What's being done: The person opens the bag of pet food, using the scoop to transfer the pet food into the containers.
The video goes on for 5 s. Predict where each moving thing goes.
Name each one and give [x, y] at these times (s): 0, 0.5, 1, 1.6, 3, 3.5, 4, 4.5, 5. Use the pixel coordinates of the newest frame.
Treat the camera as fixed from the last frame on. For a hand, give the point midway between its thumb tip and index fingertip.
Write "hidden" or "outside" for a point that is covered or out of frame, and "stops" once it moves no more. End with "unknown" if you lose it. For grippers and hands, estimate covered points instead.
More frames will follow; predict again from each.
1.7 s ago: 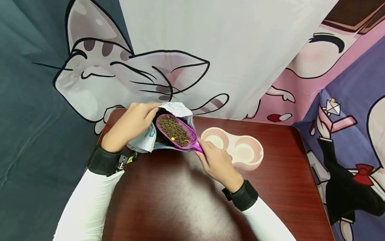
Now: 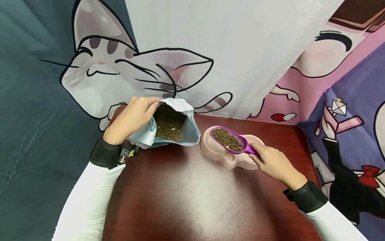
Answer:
purple plastic scoop: [234, 143] [236, 142] [235, 140] [235, 136] [238, 126] [231, 129] [220, 132] [200, 134] [188, 134]
right hand: [243, 150] [245, 149] [244, 142] [244, 135] [252, 128] [248, 132] [238, 138] [213, 143] [198, 137]

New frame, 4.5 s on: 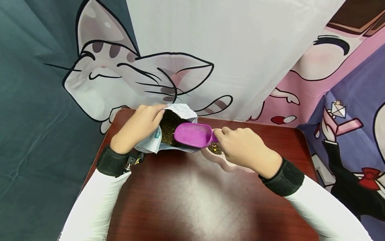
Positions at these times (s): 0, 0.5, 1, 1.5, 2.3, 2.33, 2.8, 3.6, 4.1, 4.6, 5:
purple plastic scoop: [201, 136] [189, 136] [182, 138] [177, 137] [172, 135] [172, 135] [171, 134] [170, 135] [171, 134] [174, 131] [177, 133]
right hand: [214, 145] [199, 139] [188, 137] [181, 136] [176, 135] [175, 135] [174, 135] [173, 137] [174, 137] [178, 136] [183, 141]

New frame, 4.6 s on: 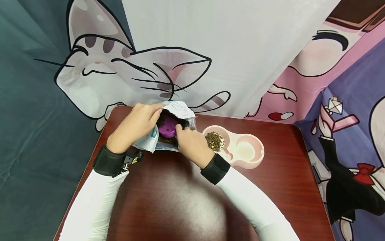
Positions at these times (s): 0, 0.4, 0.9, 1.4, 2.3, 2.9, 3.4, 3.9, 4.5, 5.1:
purple plastic scoop: [171, 129] [174, 131] [181, 130] [181, 130] [191, 137] [232, 141] [253, 144] [262, 149] [268, 147] [268, 144]
right hand: [175, 133] [181, 139] [190, 143] [190, 141] [203, 146] [243, 147] [263, 151] [271, 154] [274, 148] [278, 147]

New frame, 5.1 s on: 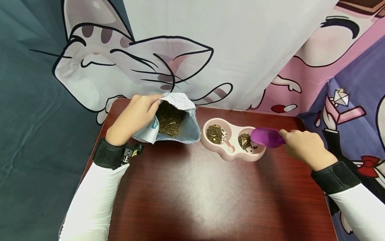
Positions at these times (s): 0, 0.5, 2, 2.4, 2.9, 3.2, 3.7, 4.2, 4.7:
purple plastic scoop: [271, 138] [268, 139] [280, 140] [280, 147] [279, 149] [279, 149] stops
right hand: [281, 140] [277, 145] [275, 152] [273, 158] [271, 160] [271, 160] [274, 159] [274, 149] [261, 134]

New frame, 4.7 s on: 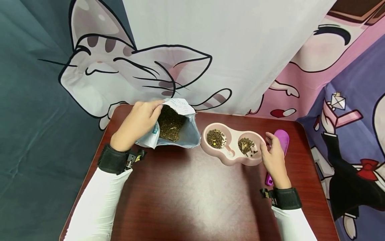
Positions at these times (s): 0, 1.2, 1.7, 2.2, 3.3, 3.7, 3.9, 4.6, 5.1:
teal and white pet food bag: [166, 125] [166, 126] [165, 128] [165, 128] [166, 139] [165, 146] [164, 148] [164, 154] [171, 155]
left hand: [159, 103] [160, 107] [157, 126] [154, 142] [148, 152] [141, 154] [136, 154] [122, 145] [130, 132]
right hand: [260, 137] [198, 128] [191, 130] [191, 130] [189, 127] [187, 132] [188, 134] [201, 135] [208, 137]

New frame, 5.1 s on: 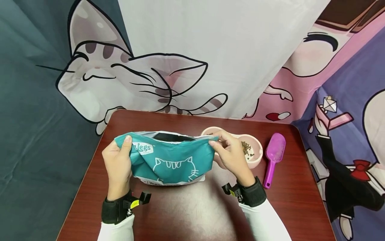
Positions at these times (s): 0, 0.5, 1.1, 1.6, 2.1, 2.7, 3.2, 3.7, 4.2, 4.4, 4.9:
teal and white pet food bag: [168, 158] [175, 155] [174, 151] stops
left hand: [127, 136] [133, 134] [133, 123] [135, 122] [134, 122] [145, 126] [144, 129] [143, 127] stops
right hand: [205, 140] [203, 138] [204, 134] [202, 129] [203, 129] [203, 129] [199, 128] [194, 130] [192, 129] [188, 132] [189, 132]

